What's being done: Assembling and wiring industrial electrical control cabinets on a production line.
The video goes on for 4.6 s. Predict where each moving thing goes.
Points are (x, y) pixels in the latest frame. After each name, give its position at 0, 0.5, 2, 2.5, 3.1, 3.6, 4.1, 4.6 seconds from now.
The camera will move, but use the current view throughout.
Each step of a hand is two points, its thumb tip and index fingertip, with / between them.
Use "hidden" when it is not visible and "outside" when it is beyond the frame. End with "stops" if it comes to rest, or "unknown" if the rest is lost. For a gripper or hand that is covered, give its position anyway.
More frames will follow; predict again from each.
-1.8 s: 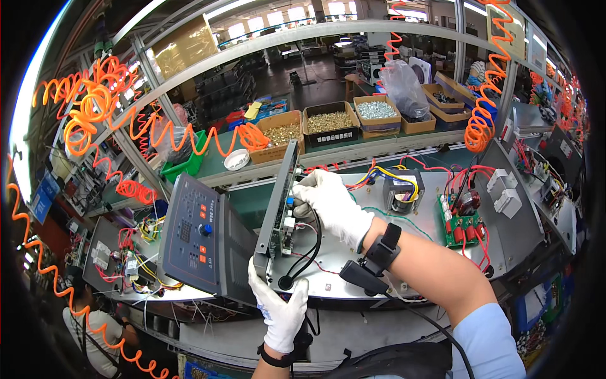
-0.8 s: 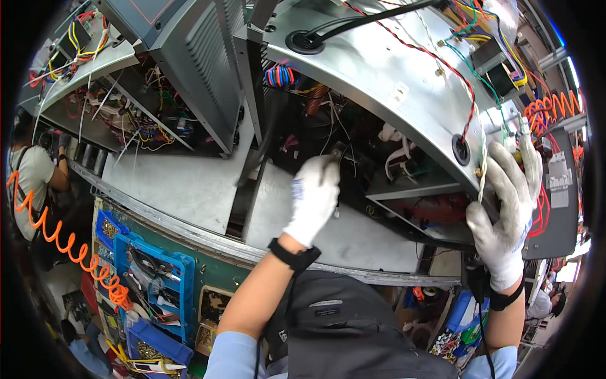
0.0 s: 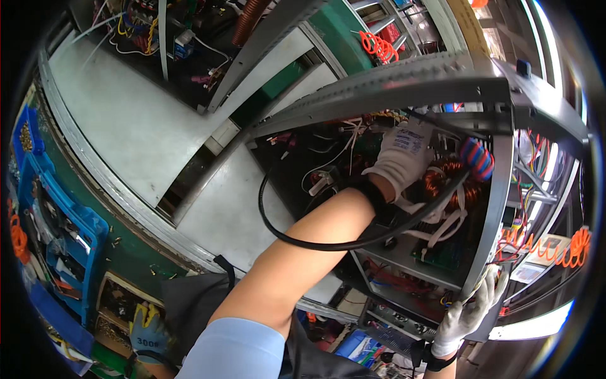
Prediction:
thin white wire pair with connector: (352, 142) (346, 147) hidden (423, 94) (506, 90) (548, 118) (466, 87) (487, 94)
left hand: (424, 142)/(424, 125) (434, 131)/(430, 115) (350, 133)/(351, 125) (304, 178)/(303, 168) (310, 190)/(308, 169) (345, 256)/(350, 220) (495, 232)/(501, 207) (486, 194)/(497, 161)
right hand: (453, 304)/(484, 274) (451, 300)/(477, 277) (489, 121)/(479, 116) (486, 110)/(479, 103) (535, 104)/(533, 99) (574, 129)/(565, 109) (469, 113)/(464, 104) (504, 110)/(493, 80)

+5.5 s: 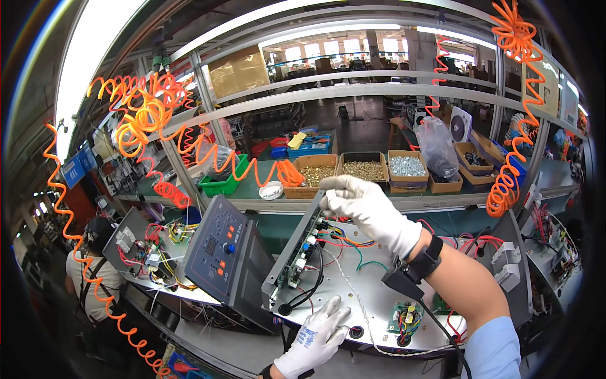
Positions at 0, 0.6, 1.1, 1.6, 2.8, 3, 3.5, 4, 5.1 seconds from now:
thin white wire pair with connector: (327, 214) (352, 231) (329, 240) (323, 247) (311, 262) (314, 263) (322, 262) stops
left hand: (344, 331)/(347, 311) (345, 329)/(348, 309) (351, 305)/(347, 286) (317, 269)/(317, 257) (287, 275)/(279, 246) (292, 272)/(284, 245) (302, 267)/(289, 241) (298, 267)/(290, 242) (300, 263)/(295, 239)
right hand: (331, 198)/(324, 188) (340, 209)/(341, 206) (328, 251)/(328, 249) (322, 255)/(329, 260) (314, 254)/(316, 266) (316, 254)/(319, 264) (321, 256)/(323, 264) (321, 253)/(321, 260) (326, 258)/(329, 263)

